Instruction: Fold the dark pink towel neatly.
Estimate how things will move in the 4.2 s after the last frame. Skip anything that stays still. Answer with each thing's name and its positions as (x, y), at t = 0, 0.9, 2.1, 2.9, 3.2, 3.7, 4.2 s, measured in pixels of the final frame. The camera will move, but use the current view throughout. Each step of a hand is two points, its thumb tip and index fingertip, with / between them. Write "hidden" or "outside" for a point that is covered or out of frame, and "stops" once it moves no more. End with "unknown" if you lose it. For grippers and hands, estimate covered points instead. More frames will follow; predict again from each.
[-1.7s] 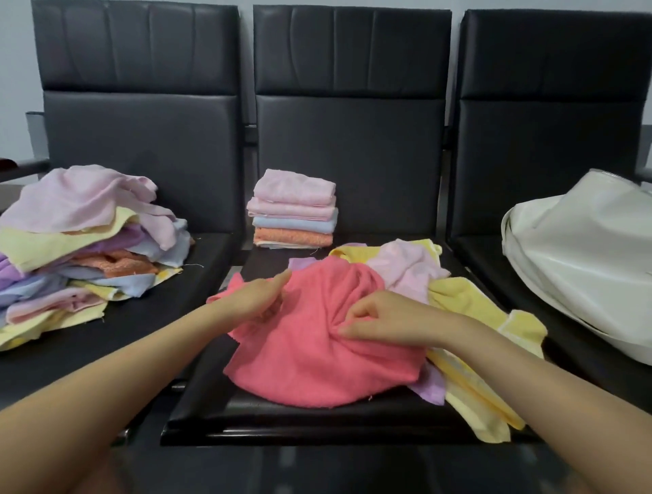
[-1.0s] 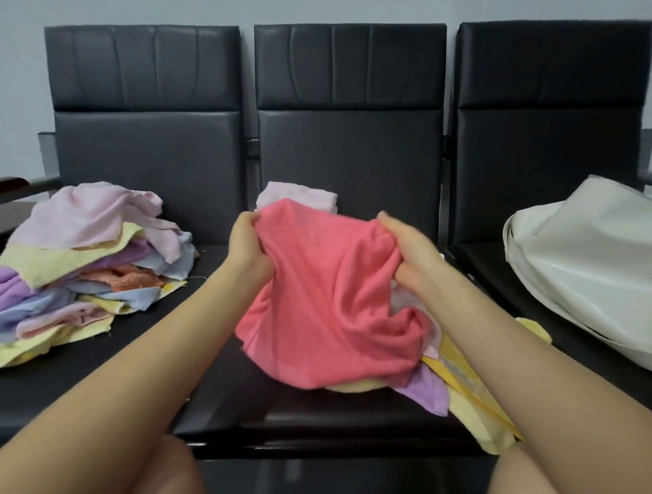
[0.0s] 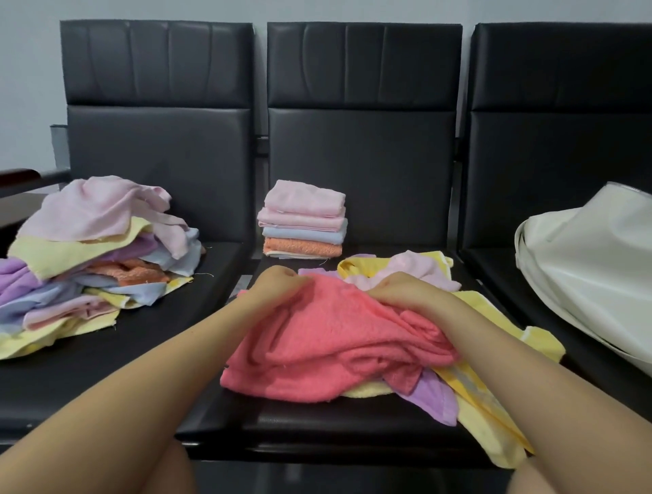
dark pink towel: (328, 338) (352, 336) (339, 341) (356, 327) (348, 338) (341, 331) (344, 315)
left hand: (306, 275)/(297, 290) (307, 296)/(298, 315) (309, 292)/(305, 293) (295, 245)/(299, 246) (281, 259)/(281, 253) (303, 260)/(304, 281) (295, 349)/(287, 353)
right hand: (360, 292)/(370, 298) (421, 319)/(447, 330) (380, 324)/(384, 312) (422, 253)/(421, 255) (421, 256)/(419, 243) (363, 267)/(382, 290) (372, 333)/(366, 326)

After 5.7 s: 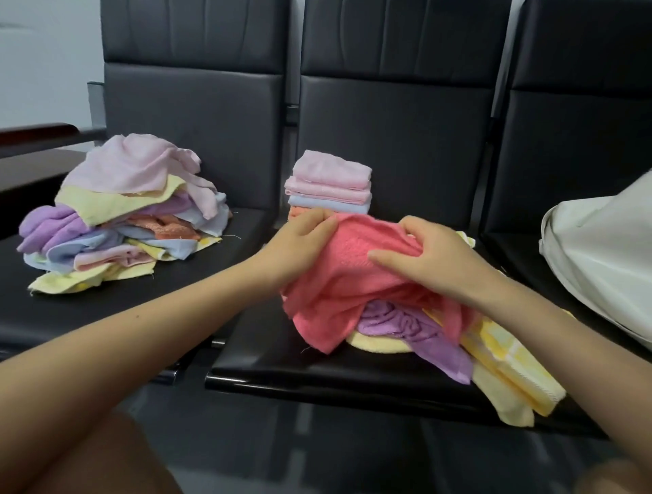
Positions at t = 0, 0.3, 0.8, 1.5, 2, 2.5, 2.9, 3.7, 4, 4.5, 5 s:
dark pink towel: (354, 273) (374, 280) (380, 273) (385, 297) (379, 298) (381, 306) (379, 308) (382, 306) (380, 307) (415, 202) (389, 191)
left hand: (342, 214)/(348, 227) (345, 231)/(346, 244) (330, 221)/(325, 238) (348, 249)/(350, 266) (318, 247)/(309, 258) (321, 225)/(319, 233) (328, 239)/(324, 241) (318, 232)/(317, 237) (314, 235)/(315, 240) (291, 38)/(308, 38) outside
right hand: (368, 247)/(400, 255) (441, 244)/(422, 244) (457, 233)/(452, 243) (456, 266)/(461, 289) (470, 237)/(457, 243) (442, 248)/(448, 252) (449, 239)/(449, 240) (443, 237)/(439, 239) (448, 238)/(448, 251) (572, 30)/(545, 51) outside

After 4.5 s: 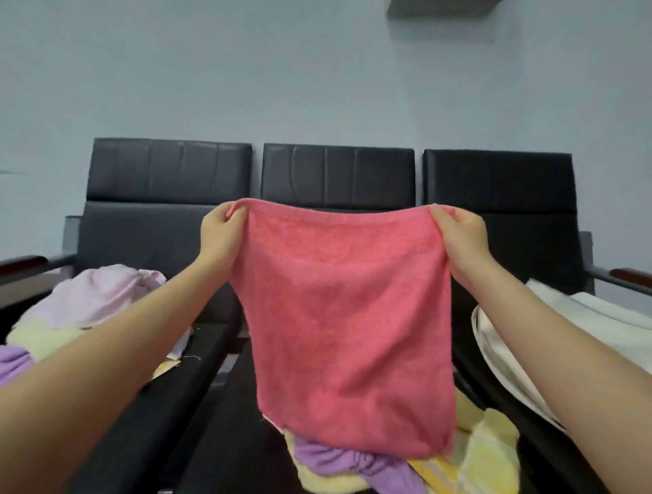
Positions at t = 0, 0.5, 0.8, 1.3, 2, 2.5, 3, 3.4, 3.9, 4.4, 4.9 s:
dark pink towel: (348, 326) (324, 320) (333, 395) (330, 431) (333, 450) (322, 433) (324, 434) (329, 438) (338, 441) (333, 441) (335, 410)
left hand: (242, 210)/(255, 211) (228, 173)/(239, 175) (249, 276)/(247, 285) (256, 328)/(264, 328) (299, 338)/(293, 337) outside outside/(374, 488) outside/(370, 483) outside/(371, 479) outside/(377, 487) (312, 418)/(291, 416)
right hand: (432, 206)/(420, 216) (436, 175)/(433, 177) (412, 267)/(412, 270) (396, 324)/(392, 324) (396, 347)/(405, 342) (404, 459)/(449, 468) (444, 464)/(435, 464) (441, 440)/(432, 446) (463, 446)/(442, 431) outside/(381, 466) (404, 411)/(383, 411)

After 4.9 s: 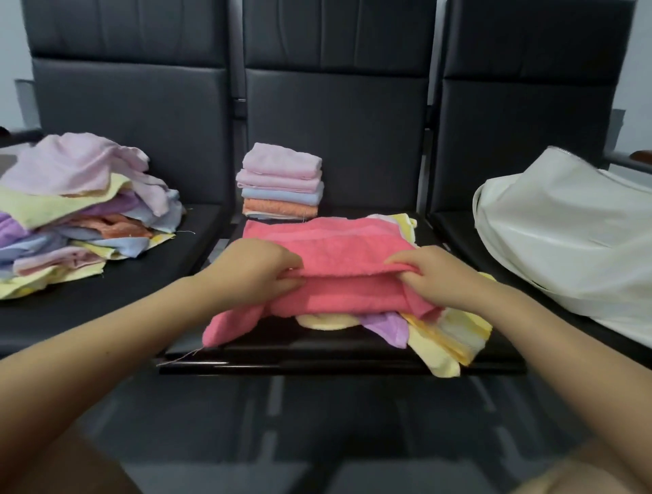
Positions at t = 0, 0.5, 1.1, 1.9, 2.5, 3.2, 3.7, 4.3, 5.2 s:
dark pink towel: (328, 267) (332, 264) (323, 258) (327, 249) (336, 240) (311, 241) (306, 242) (270, 241) (254, 252)
left hand: (305, 272)/(284, 271) (251, 239)/(266, 242) (236, 227)/(240, 233) (253, 231)/(256, 231) (342, 237)/(345, 230) (307, 218)/(304, 205) (306, 236)/(301, 224) (259, 194)/(280, 211) (239, 231)/(231, 248)
right hand: (395, 268)/(375, 269) (414, 249)/(404, 250) (401, 214)/(394, 219) (384, 223)/(389, 233) (392, 232)/(397, 238) (331, 220)/(329, 208) (327, 225)/(342, 226) (286, 193)/(275, 206) (247, 237)/(276, 241)

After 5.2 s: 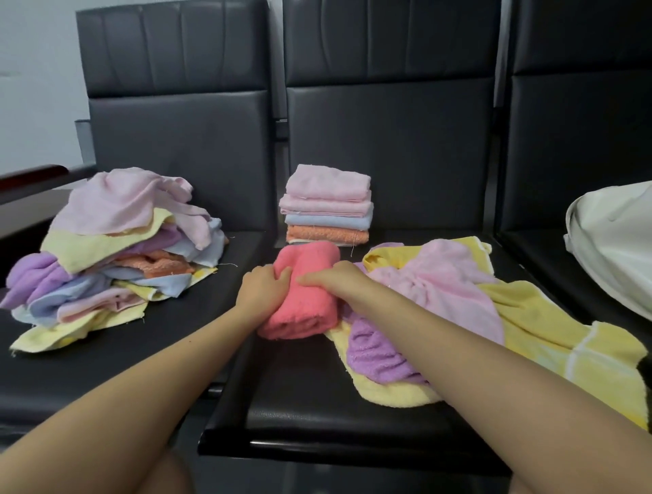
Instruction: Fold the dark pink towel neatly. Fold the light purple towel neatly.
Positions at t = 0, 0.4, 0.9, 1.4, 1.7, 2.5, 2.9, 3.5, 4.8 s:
dark pink towel: (303, 293) (355, 238) (357, 223) (362, 222) (339, 155) (328, 173) stops
light pinkish-purple towel: (443, 285) (443, 285) (443, 285) (443, 285) (443, 285) (443, 285) (502, 297) (528, 314) (413, 323)
left hand: (284, 266)/(276, 284) (333, 198)/(350, 234) (344, 204)/(360, 207) (320, 214)/(307, 208) (298, 155)/(285, 126) (385, 245)/(391, 253) (397, 271)/(385, 294) (333, 244)/(332, 244) (325, 232)/(327, 239)
right hand: (295, 276)/(325, 277) (349, 217)/(348, 222) (403, 211)/(384, 237) (394, 228)/(394, 228) (376, 157)/(392, 124) (472, 226)/(464, 232) (455, 288)/(475, 304) (487, 236)/(486, 249) (468, 239)/(463, 239)

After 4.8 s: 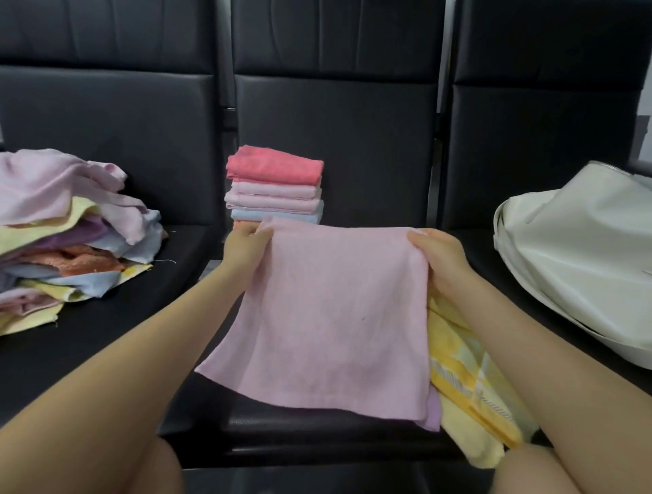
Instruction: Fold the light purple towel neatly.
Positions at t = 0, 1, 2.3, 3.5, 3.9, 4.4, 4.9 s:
light pinkish-purple towel: (334, 321) (328, 316) (348, 331) (358, 304) (357, 303) (337, 304) (329, 304)
left hand: (269, 228)/(272, 235) (284, 390)/(289, 360) (291, 323)/(263, 343) (346, 279)/(345, 283) (345, 301)/(356, 288) (334, 278)/(329, 268) (320, 291)/(320, 274)
right hand: (406, 237)/(403, 237) (322, 382)/(315, 356) (403, 320)/(400, 320) (407, 297)/(425, 307) (409, 292)/(410, 292) (365, 270)/(362, 279) (340, 297)/(367, 303)

